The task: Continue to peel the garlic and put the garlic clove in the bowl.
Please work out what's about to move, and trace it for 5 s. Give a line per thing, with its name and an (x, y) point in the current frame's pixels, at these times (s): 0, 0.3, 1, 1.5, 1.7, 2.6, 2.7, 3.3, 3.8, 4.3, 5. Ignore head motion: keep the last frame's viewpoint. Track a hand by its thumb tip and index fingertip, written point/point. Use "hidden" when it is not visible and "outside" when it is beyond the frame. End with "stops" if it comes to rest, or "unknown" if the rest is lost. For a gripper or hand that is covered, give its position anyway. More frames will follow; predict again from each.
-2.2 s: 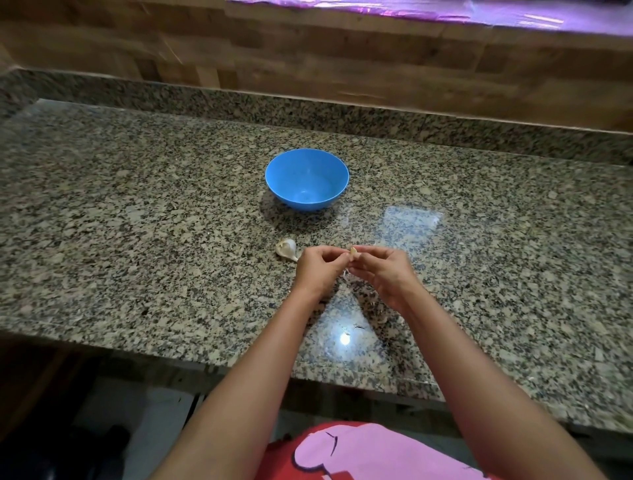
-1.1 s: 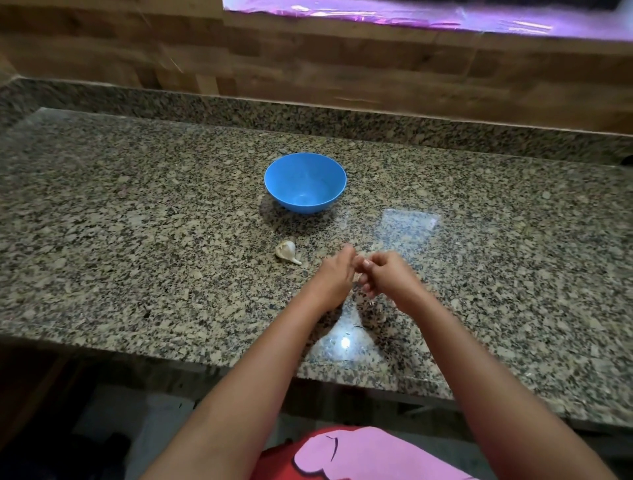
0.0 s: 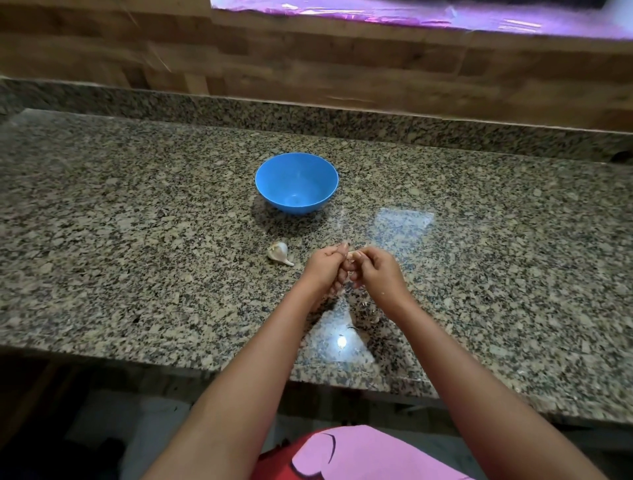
garlic clove: (350, 256) (350, 260) (356, 264) (353, 267) (350, 268) (351, 266) (353, 265) (352, 268) (333, 253) (317, 248) (317, 248)
left hand: (347, 245)/(351, 266) (345, 254)/(343, 261) (338, 252)/(334, 263) (355, 269)/(351, 265) (351, 273)/(350, 268) (351, 266)/(348, 264) (351, 267)/(348, 264) (351, 269)/(352, 262) (319, 272)/(321, 260) (317, 268)/(316, 255) (335, 265)/(329, 250)
right hand: (356, 255)/(348, 265) (356, 261)/(349, 261) (361, 257)/(354, 265) (354, 268)/(354, 270) (351, 272)/(351, 267) (350, 267)/(351, 264) (350, 268)/(352, 264) (356, 272)/(352, 268) (336, 256)/(341, 248) (329, 243)/(331, 238) (348, 250)/(353, 231)

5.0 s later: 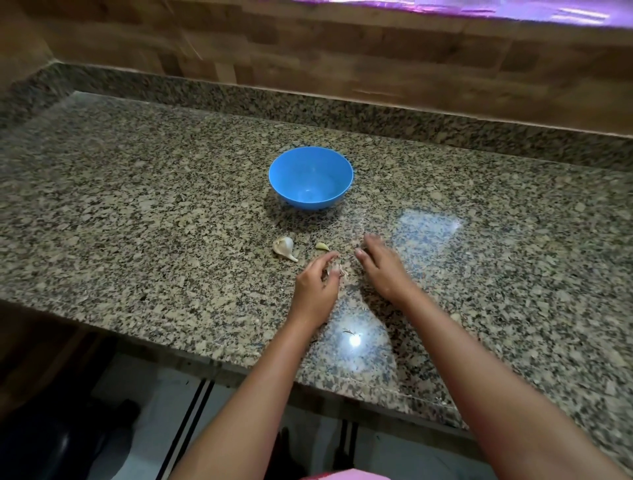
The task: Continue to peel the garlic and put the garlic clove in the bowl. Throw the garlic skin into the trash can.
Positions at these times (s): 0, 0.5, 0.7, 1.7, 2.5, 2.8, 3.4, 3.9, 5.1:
garlic skin scraps: (338, 269) hidden hidden (430, 285) (404, 302) (304, 302) outside outside outside
left hand: (338, 266)/(334, 249) (313, 263)/(316, 251) (325, 270)/(327, 258) (423, 288)/(420, 262) (367, 319)/(372, 311) (275, 306)/(274, 294) outside outside outside
right hand: (354, 251)/(362, 232) (328, 288)/(320, 266) (346, 301)/(339, 288) (430, 286)/(431, 277) (399, 302)/(399, 296) (301, 298)/(300, 290) outside outside outside

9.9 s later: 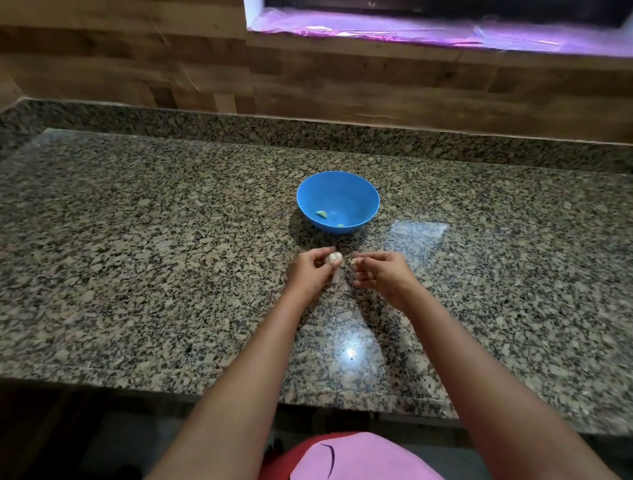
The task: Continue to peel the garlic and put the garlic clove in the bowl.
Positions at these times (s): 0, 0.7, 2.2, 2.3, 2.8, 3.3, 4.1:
garlic clove: (355, 261) (370, 274) (396, 298) (402, 297) (405, 283) (402, 281) (391, 284)
left hand: (340, 257)/(333, 247) (366, 277)/(365, 270) (377, 302)/(371, 280) (379, 299)/(374, 283) (402, 285)/(401, 281) (400, 281)/(398, 280) (388, 282)/(387, 282)
right hand: (358, 262)/(352, 262) (371, 277)/(367, 277) (397, 295)/(398, 293) (404, 295)/(399, 293) (408, 290)/(403, 285) (405, 287)/(399, 281) (395, 288)/(392, 284)

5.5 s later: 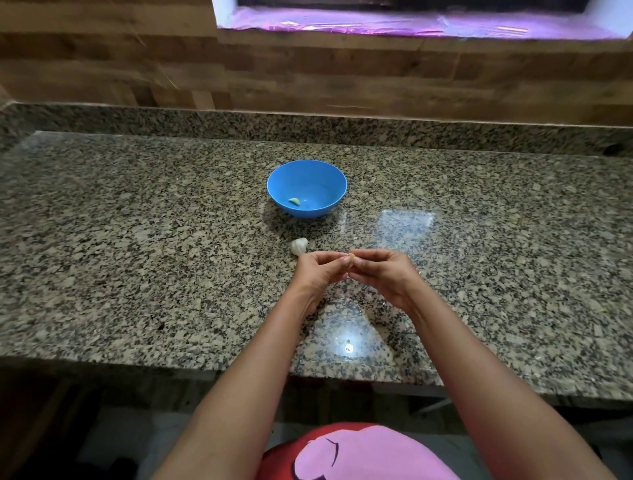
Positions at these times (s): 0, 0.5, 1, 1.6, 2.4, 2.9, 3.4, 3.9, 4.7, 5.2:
garlic clove: (351, 257) (353, 258) (350, 272) (349, 259) (354, 264) (356, 261) (356, 260) (355, 263) stops
left hand: (350, 260)/(350, 259) (351, 262)/(352, 258) (346, 265)/(348, 266) (340, 250)/(343, 255) (354, 257)/(354, 267) (355, 251)/(361, 263) (353, 251)/(360, 263) (351, 256)/(355, 270) stops
right hand: (353, 264)/(349, 258) (353, 262)/(348, 255) (354, 275)/(355, 273) (352, 262)/(352, 261) (357, 269)/(353, 271) (356, 261)/(355, 271) (355, 264)/(353, 274) (356, 267)/(351, 276) (351, 267)/(351, 265) (353, 270)/(352, 269)

